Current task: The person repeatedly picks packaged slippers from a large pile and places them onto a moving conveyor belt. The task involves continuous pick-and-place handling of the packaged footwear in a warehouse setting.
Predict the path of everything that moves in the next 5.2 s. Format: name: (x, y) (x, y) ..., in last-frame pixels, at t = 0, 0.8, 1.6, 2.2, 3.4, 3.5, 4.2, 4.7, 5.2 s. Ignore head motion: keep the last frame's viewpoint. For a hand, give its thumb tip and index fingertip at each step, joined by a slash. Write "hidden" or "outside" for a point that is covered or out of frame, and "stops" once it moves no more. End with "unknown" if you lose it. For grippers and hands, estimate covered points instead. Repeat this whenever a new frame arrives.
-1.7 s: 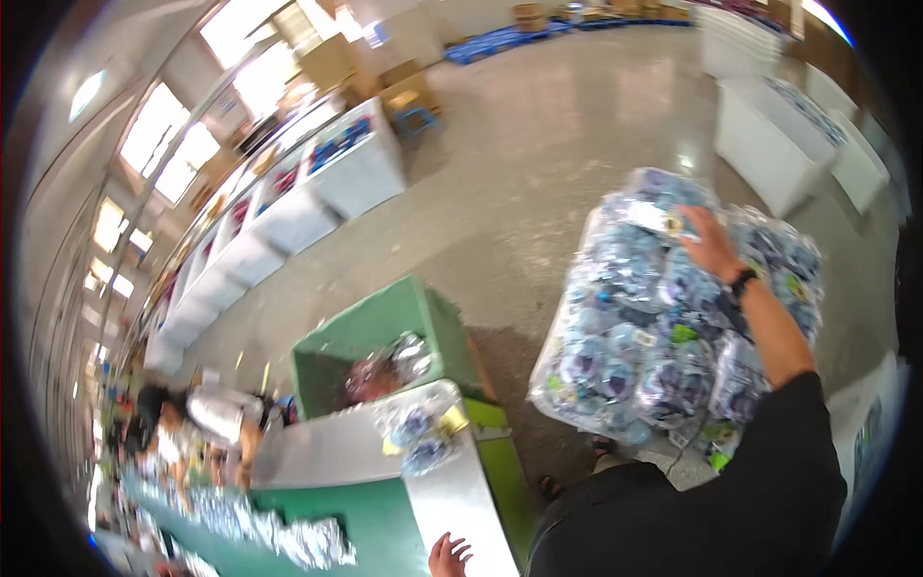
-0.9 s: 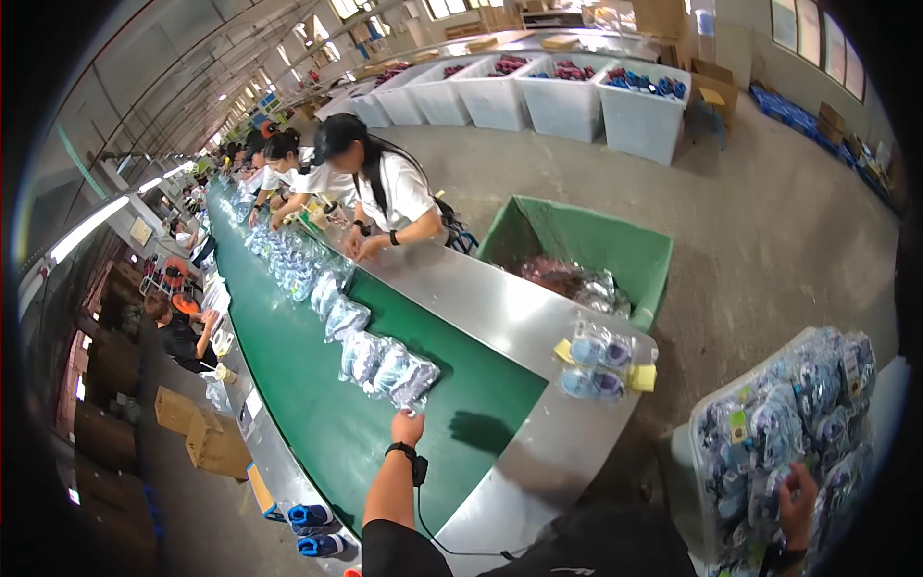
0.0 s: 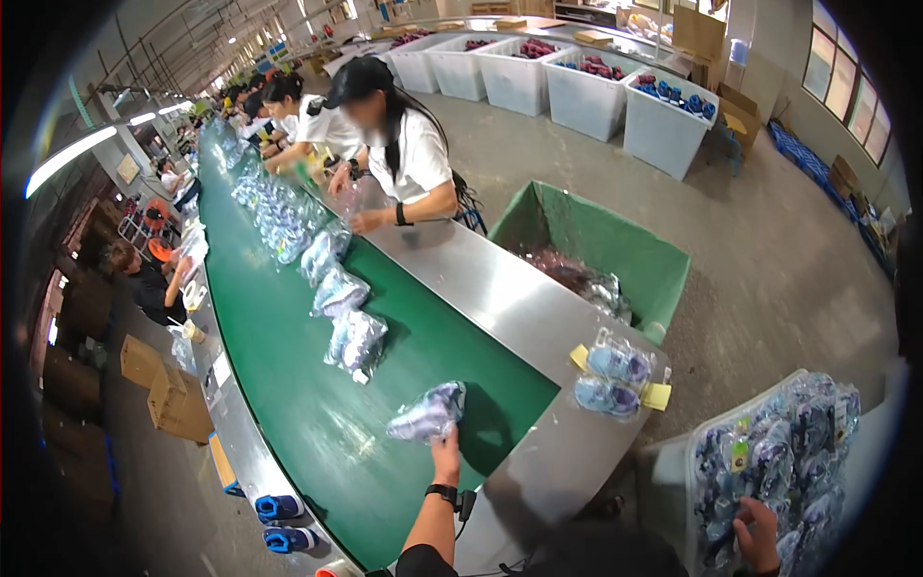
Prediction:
bagged pair of blue slippers: (428, 413) (541, 425) (775, 515) (824, 440) (817, 433) (816, 432) hidden hidden hidden
left hand: (453, 427)/(443, 419) (487, 440)/(505, 432) (701, 479)/(715, 496) (606, 482)/(606, 475) (548, 510)/(541, 499) (547, 510)/(541, 498) (523, 506)/(513, 495) (496, 512)/(485, 501) (475, 486)/(462, 473)
right hand: (738, 525)/(745, 504) (735, 528)/(743, 504) (767, 526)/(788, 492) (814, 455)/(829, 436) (811, 442)/(824, 429) (816, 440)/(829, 427) (729, 478)/(729, 457) (703, 491)/(706, 473) (710, 493)/(708, 474)

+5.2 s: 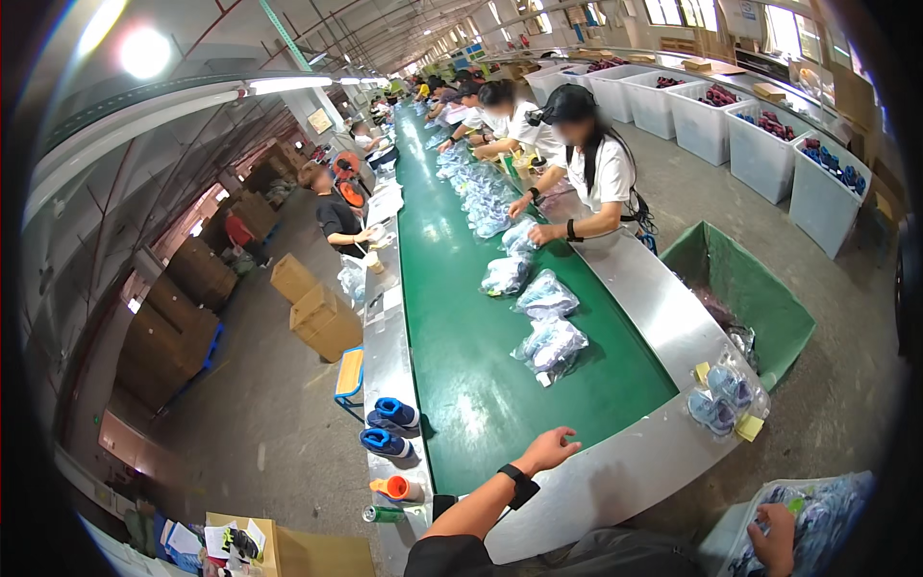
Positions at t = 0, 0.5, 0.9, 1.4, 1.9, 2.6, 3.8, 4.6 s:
bagged pair of blue slippers: (549, 348) (549, 348) (554, 348) (566, 354) (587, 403) (704, 514) (829, 524) (829, 524)
bagged pair of blue slippers: (545, 297) (545, 297) (545, 297) (545, 297) (545, 297) (545, 297) (545, 297) (569, 331)
left hand: (579, 444)/(572, 433) (578, 408)/(570, 398) (561, 378)/(546, 365) (577, 382)/(562, 369) (572, 400)/(586, 403) (683, 461)/(701, 485) (618, 439)/(618, 444) (571, 358)/(553, 340)
right hand: (755, 526)/(761, 507) (741, 544)/(751, 526) (724, 567)/(738, 552) (700, 576)/(716, 562) (703, 568)/(716, 553) (710, 538)/(725, 508) (788, 551)/(801, 543) outside/(755, 572)

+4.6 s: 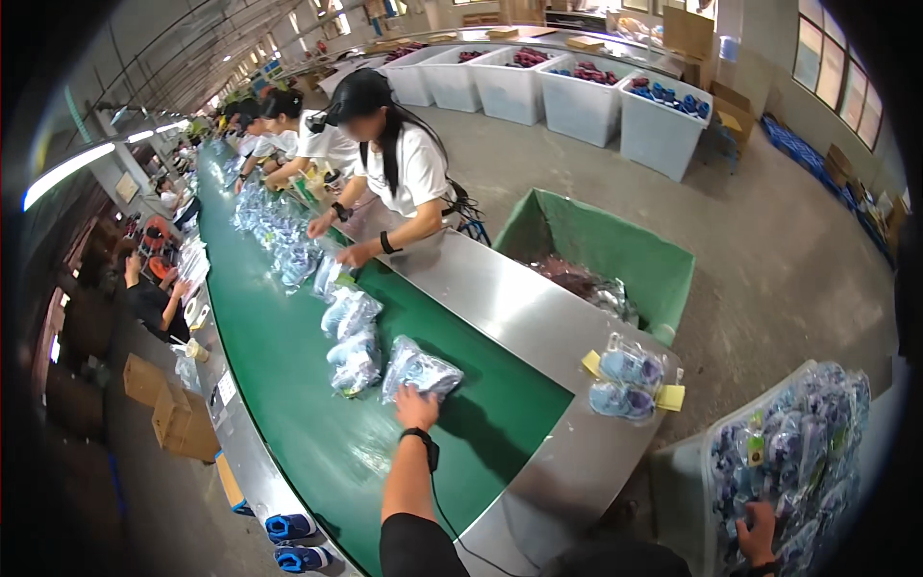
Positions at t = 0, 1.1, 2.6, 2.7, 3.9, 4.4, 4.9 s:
bagged pair of blue slippers: (420, 374) (460, 433) (837, 490) (839, 491) hidden hidden hidden
bagged pair of blue slippers: (355, 364) (355, 364) hidden hidden (386, 396) (397, 425) (426, 476)
left hand: (435, 396)/(407, 383) (459, 435)/(431, 456) (597, 464)/(601, 462) (592, 463)/(596, 460) (426, 407)/(404, 394) (434, 457)/(408, 443) (409, 492)/(422, 478)
right hand: (740, 524)/(749, 510) (708, 513)/(712, 499) (813, 529)/(840, 506) (816, 528)/(843, 506) (781, 517)/(781, 510) (740, 523)/(739, 521) (720, 517)/(718, 515)

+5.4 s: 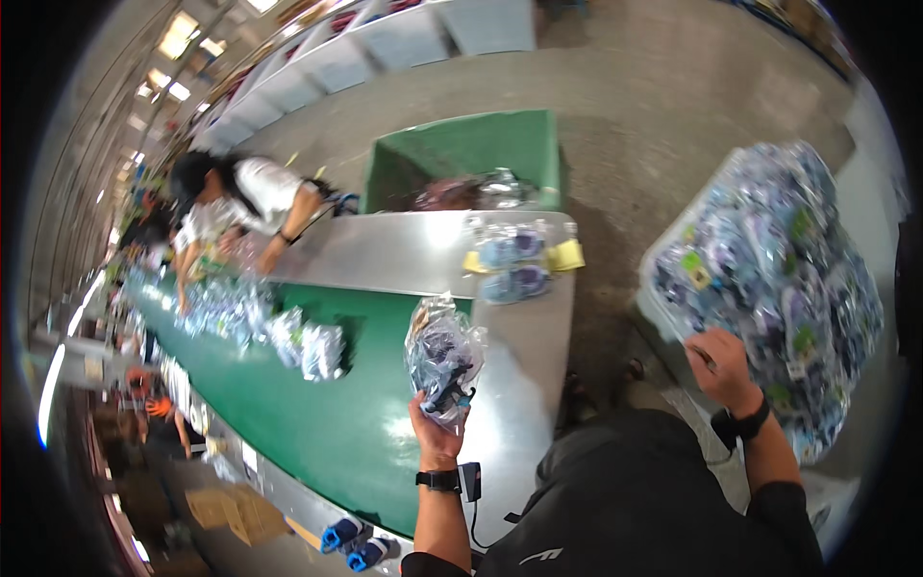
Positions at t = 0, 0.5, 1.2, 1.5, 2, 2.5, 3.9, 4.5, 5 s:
bagged pair of blue slippers: (443, 358) (725, 371) (852, 252) (835, 272) stops
bagged pair of blue slippers: (322, 351) (322, 351) (322, 351) (322, 351) (322, 351) (322, 351) (414, 384) (476, 347) (712, 392)
left hand: (416, 393)/(437, 379) (657, 349)/(673, 350) (641, 345)/(642, 336) (592, 376)/(592, 363) (554, 379)/(554, 366) (428, 372)/(420, 371) (400, 399)/(420, 385) (424, 363)/(449, 344) (641, 331)/(672, 326)
right hand: (694, 352)/(691, 346) (765, 388)/(766, 364) (851, 285)/(869, 263) (817, 304)/(826, 272) (774, 355)/(775, 324) (730, 359)/(730, 336) (697, 369)/(696, 349) (704, 350)/(701, 316) (762, 397)/(772, 369)

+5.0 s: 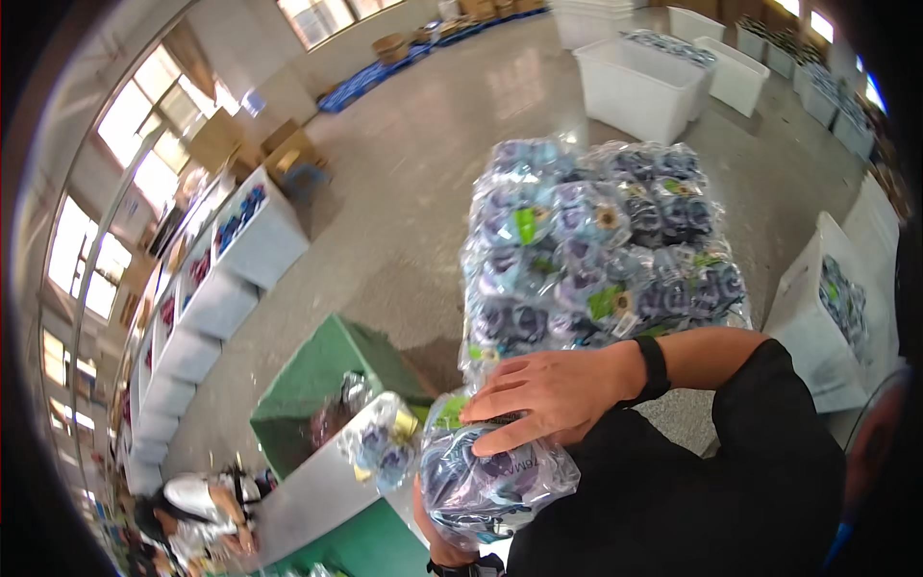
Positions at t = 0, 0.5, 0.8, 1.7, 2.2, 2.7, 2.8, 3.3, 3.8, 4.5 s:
bagged pair of blue slippers: (490, 473) (576, 160) (580, 134) hidden hidden hidden hidden hidden hidden (592, 162)
bagged pair of blue slippers: outside outside outside outside outside outside outside (341, 569) (364, 561) (451, 488)
left hand: (413, 475)/(448, 444) (435, 473)/(440, 452) (439, 496)/(431, 483) (453, 515)/(449, 506) outside outside (363, 576)/outside (385, 535)/(384, 544) (385, 550)/(389, 538) (404, 494)/(428, 467)
right hand: (536, 441)/(477, 448) (602, 170)/(591, 132) (595, 151)/(594, 119) (576, 393)/(551, 376) (545, 402)/(531, 392) (540, 410)/(532, 395) (538, 410)/(530, 396) (536, 420)/(526, 405) (556, 415)/(547, 403) (508, 474)/(455, 478)

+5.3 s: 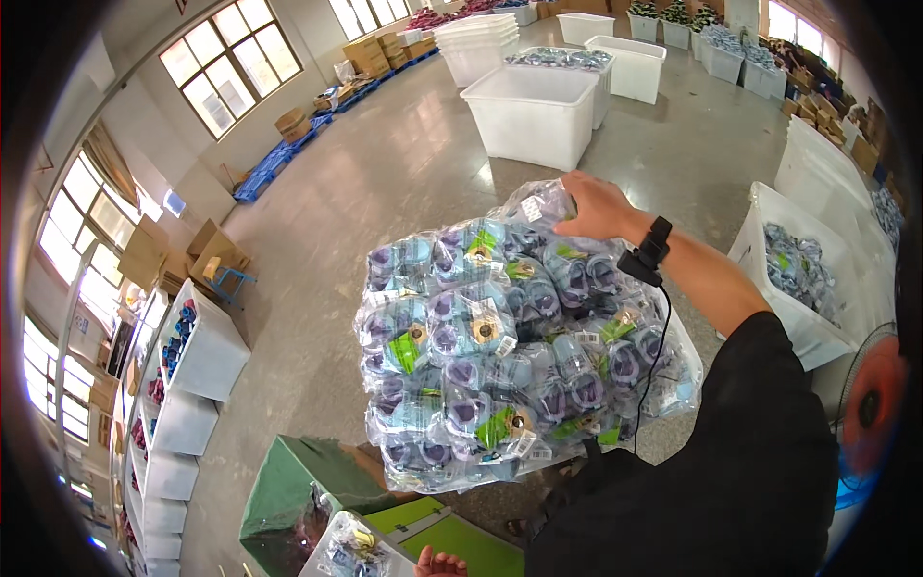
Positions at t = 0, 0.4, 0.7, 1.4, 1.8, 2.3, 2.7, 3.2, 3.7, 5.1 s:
bagged pair of blue slippers: (541, 206) (542, 189) (554, 210) hidden hidden hidden hidden hidden hidden (552, 281)
bagged pair of blue slippers: outside outside outside outside outside outside outside outside outside (471, 569)
left hand: (413, 570)/(426, 546) outside/(435, 573) outside/(441, 576) outside/(459, 575) outside outside outside outside outside outside/(461, 550)
right hand: (558, 227)/(565, 192) (564, 210)/(558, 182) (564, 243)/(562, 212) (534, 412)/(505, 398) (471, 502)/(440, 494) (456, 502)/(429, 502) (470, 518)/(452, 510) (517, 528)/(506, 514) (502, 534)/(493, 521) (512, 568)/(455, 574)

